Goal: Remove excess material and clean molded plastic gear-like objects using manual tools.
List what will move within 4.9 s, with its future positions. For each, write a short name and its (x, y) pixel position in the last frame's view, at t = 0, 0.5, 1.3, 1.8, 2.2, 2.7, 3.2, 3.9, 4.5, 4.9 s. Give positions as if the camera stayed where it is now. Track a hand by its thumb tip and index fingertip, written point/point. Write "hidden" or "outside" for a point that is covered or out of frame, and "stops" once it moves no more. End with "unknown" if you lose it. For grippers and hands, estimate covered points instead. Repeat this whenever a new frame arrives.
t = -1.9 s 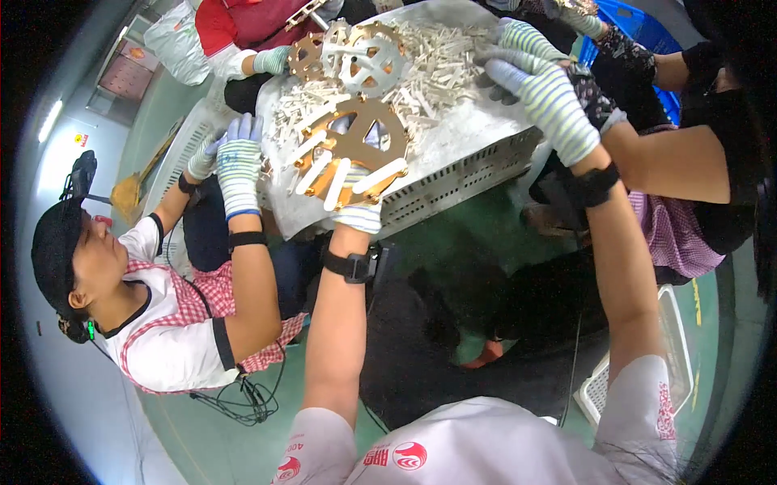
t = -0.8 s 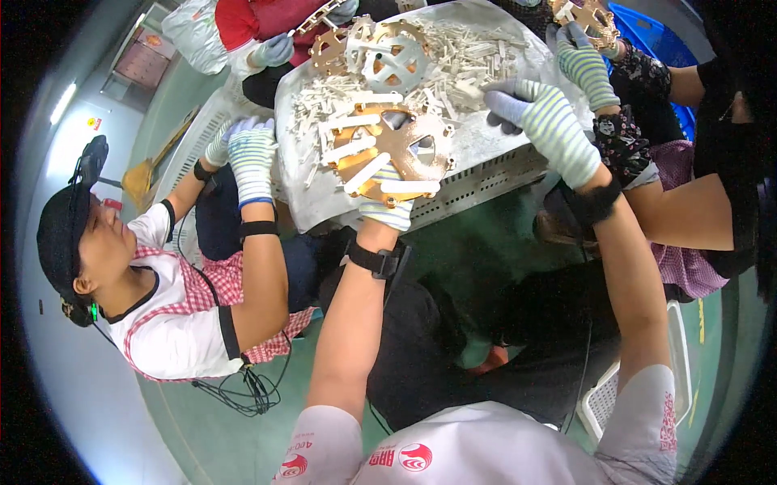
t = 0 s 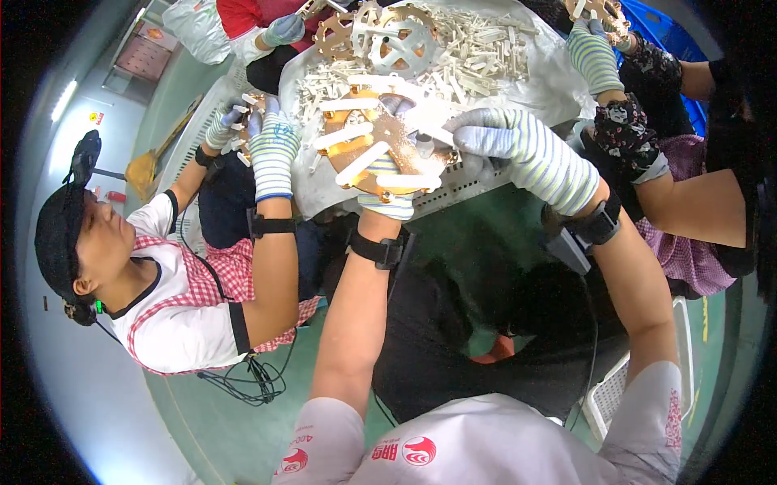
bronze gear-like disc with several white strips: (386, 136) (386, 141) (377, 131) (387, 138) (405, 138) (421, 149) (393, 137) (392, 147) (352, 140) (371, 141)
white plastic strip: (436, 133) (429, 142) (408, 150) (409, 164) (429, 164) (447, 183) (430, 165) (436, 185) (377, 157) (400, 161)
white plastic strip: hidden hidden hidden hidden hidden hidden (463, 106) (440, 151) (388, 126) (413, 133)
left hand: (446, 157)/(412, 106) (440, 166)/(408, 116) (415, 140)/(389, 103) (412, 150)/(389, 120) (436, 151)/(413, 116) (464, 162)/(445, 118) (396, 128)/(411, 102) (378, 162)/(411, 133) (391, 146)/(360, 116) (409, 143)/(385, 109)
right hand: (460, 131)/(449, 140) (452, 143)/(441, 148) (511, 63)/(494, 61) (483, 96)/(487, 84) (489, 93)/(487, 84) (487, 140)/(477, 113) (489, 115)/(474, 117) (460, 153)/(449, 152) (481, 115)/(475, 101) (465, 109)/(468, 100)

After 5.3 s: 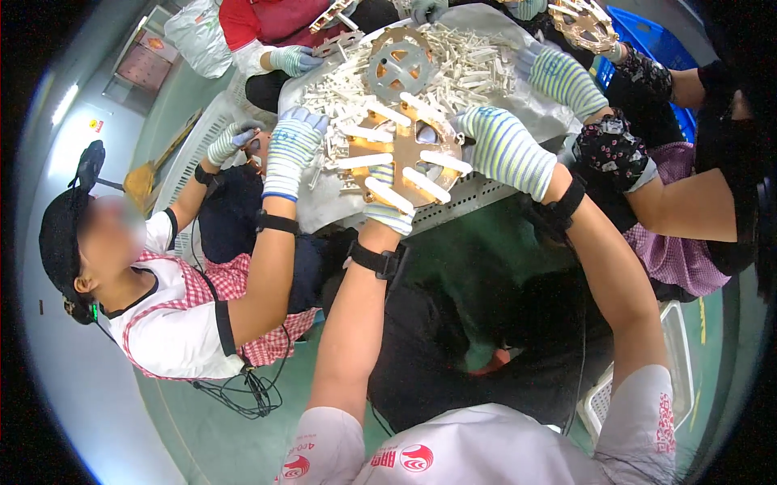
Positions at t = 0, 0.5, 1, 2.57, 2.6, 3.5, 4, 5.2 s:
bronze gear-like disc with several white strips: (403, 153) (395, 153) (395, 160) (391, 161) (392, 161) (397, 163) (393, 162) (623, 395)
white plastic strip: (426, 184) (421, 183) (423, 199) (427, 198) (428, 199) (418, 206) (414, 203) hidden
white plastic strip: (446, 161) (437, 155) (443, 174) (440, 166) (442, 167) (440, 178) (436, 173) hidden
white plastic strip: hidden (450, 110) (442, 134) (425, 131) (429, 133) (433, 143) (426, 139) hidden
left hand: (427, 165)/(408, 130) (419, 151)/(403, 117) (409, 164)/(430, 134) (416, 164)/(419, 134) (416, 164)/(420, 134) (414, 169)/(413, 141) (407, 167)/(405, 141) (486, 154)/(496, 127)
right hand: (460, 150)/(454, 131) (466, 123)/(462, 118) (463, 139)/(454, 146) (446, 150)/(451, 123) (449, 148)/(453, 121) (457, 157)/(457, 133) (467, 140)/(461, 121) (627, 397)/(628, 402)

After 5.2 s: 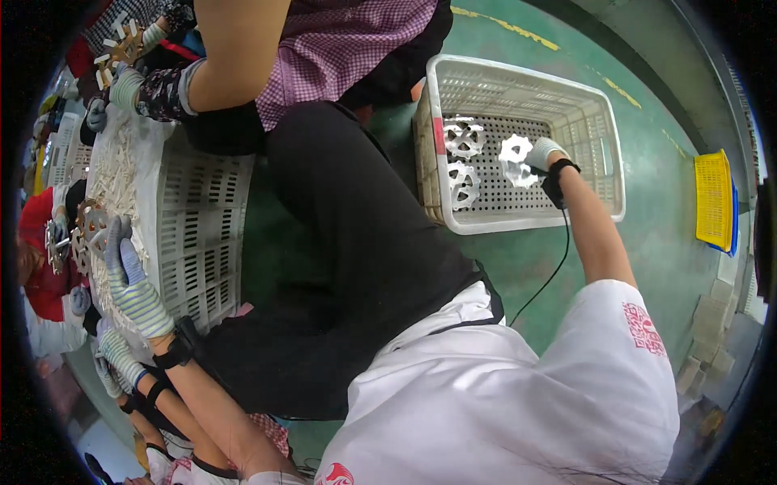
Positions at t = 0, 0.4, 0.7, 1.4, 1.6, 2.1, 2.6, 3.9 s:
bronze gear-like disc with several white strips: (520, 160) (507, 183) hidden hidden hidden hidden hidden hidden
silver and copper gear-like disc: (100, 246) (100, 246) (98, 243) (93, 235) (98, 225) (82, 250) (92, 295) (117, 299)
left hand: (126, 243)/(117, 221) (134, 260)/(132, 235) (123, 273)/(117, 251) (104, 240)/(96, 235) (102, 221)/(97, 224) (82, 268)/(85, 259) (94, 291)/(87, 275) (114, 268)/(110, 253)
right hand: (524, 157)/(532, 158) (512, 175)/(517, 177) (498, 138)/(503, 138) (49, 335)/(70, 327) (105, 269)/(94, 251) (159, 296)/(135, 300) (139, 240)/(118, 245) (105, 266)/(70, 292)

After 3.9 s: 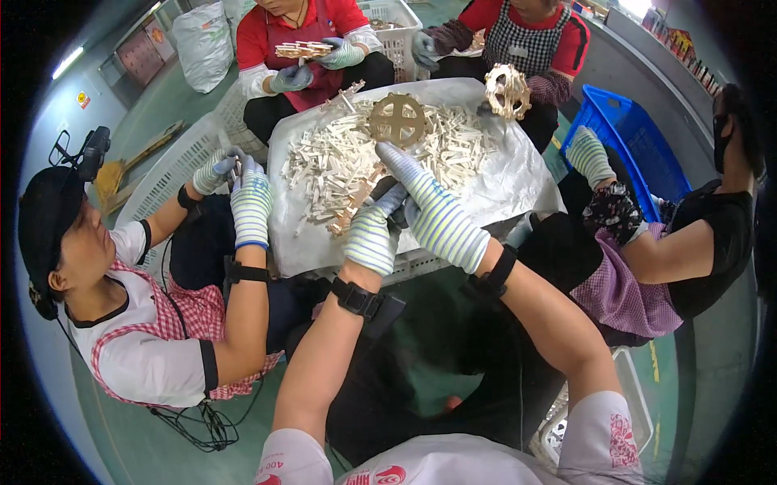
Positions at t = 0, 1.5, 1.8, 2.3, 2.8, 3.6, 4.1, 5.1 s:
silver and copper gear-like disc: (362, 200) (383, 209) (388, 213) (388, 214) (388, 211) (380, 215) (385, 215) (355, 198)
white plastic strip: hidden (443, 199) (438, 211) (435, 222) (438, 225) (418, 235) (413, 244) (362, 209)
left hand: (397, 192)/(404, 176) (425, 211)/(419, 185) (432, 223)/(429, 187) (431, 229)/(415, 184) (433, 237)/(415, 186) (427, 240)/(399, 181) (429, 246)/(400, 180) (361, 199)/(375, 199)
right hand: (424, 197)/(386, 146) (458, 205)/(447, 201) (453, 213)/(442, 214) (450, 223)/(437, 222) (452, 225)/(439, 226) (435, 240)/(429, 238) (436, 245)/(427, 238) (439, 212)/(440, 197)

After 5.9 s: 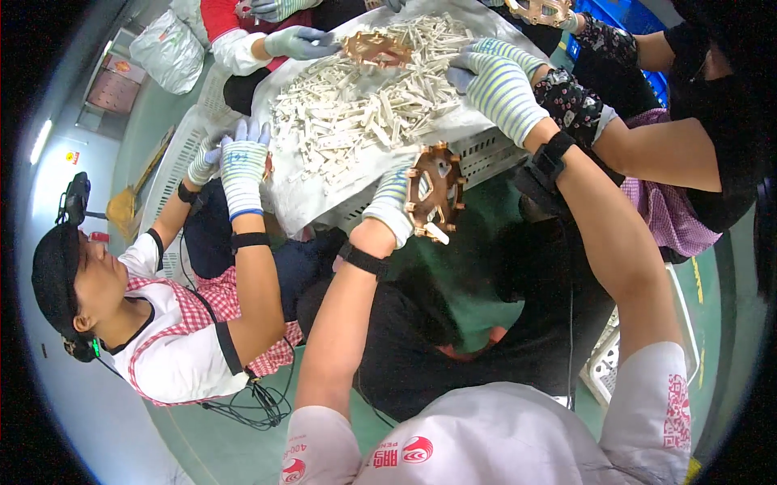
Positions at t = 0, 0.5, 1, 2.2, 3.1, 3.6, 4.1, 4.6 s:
silver and copper gear-like disc: (435, 190) (431, 179) (367, 161) (365, 142) (356, 152) (327, 141) (351, 143) (378, 148)
white plastic strip: (437, 233) (438, 226) (382, 203) (405, 177) (399, 199) (335, 175) (368, 178) (388, 197)
white plastic strip: hidden hidden hidden (407, 137) (396, 162) (352, 138) (390, 148) (418, 170)
left hand: (415, 163)/(432, 155) (421, 171)/(437, 155) (397, 180)/(397, 140) (405, 138)/(373, 94) (399, 145)/(374, 112) (378, 141)/(357, 118) (398, 127)/(377, 102) (421, 137)/(407, 109)
right hand: (451, 71)/(453, 66) (458, 76)/(454, 75) (450, 96)/(449, 94) (431, 125)/(422, 134) (417, 152)/(410, 149) (445, 92)/(441, 84) (427, 103)/(427, 96) (428, 122)/(424, 113)

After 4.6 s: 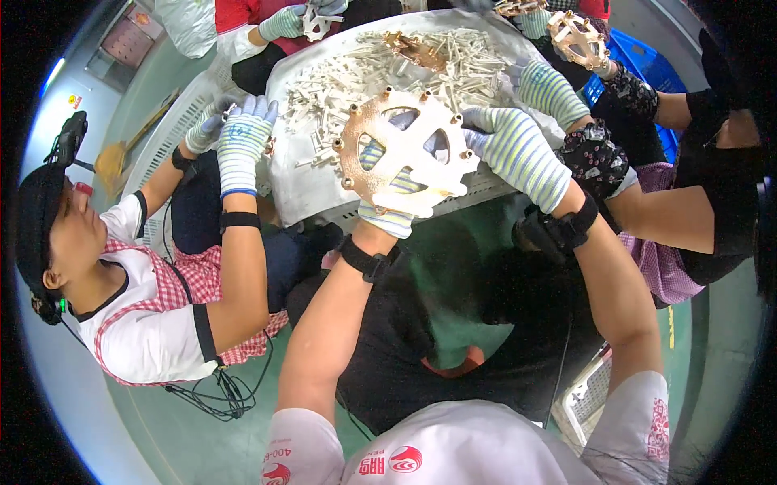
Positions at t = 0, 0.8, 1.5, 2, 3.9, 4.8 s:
silver and copper gear-like disc: (403, 152) (388, 148) (380, 154) (338, 130) (398, 149) (388, 139)
white plastic strip: (403, 204) (400, 203) (405, 217) (326, 175) (392, 207) (416, 182)
white plastic strip: (439, 182) (434, 179) (433, 185) (360, 146) (428, 192) (428, 154)
white plastic strip: hidden (443, 137) (435, 145) (371, 108) (449, 164) (446, 123)
white plastic strip: hidden hidden hidden hidden (445, 120) (461, 129)
left hand: (449, 149)/(441, 119) (432, 161)/(424, 124) (429, 178)/(421, 140) (387, 140)/(367, 106) (435, 157)/(423, 106) (432, 159)/(415, 108)
right hand: (459, 136)/(454, 126) (469, 135)/(450, 140) (458, 144)/(443, 147) (455, 128)/(447, 117) (469, 123)/(453, 130) (439, 166)/(444, 145)

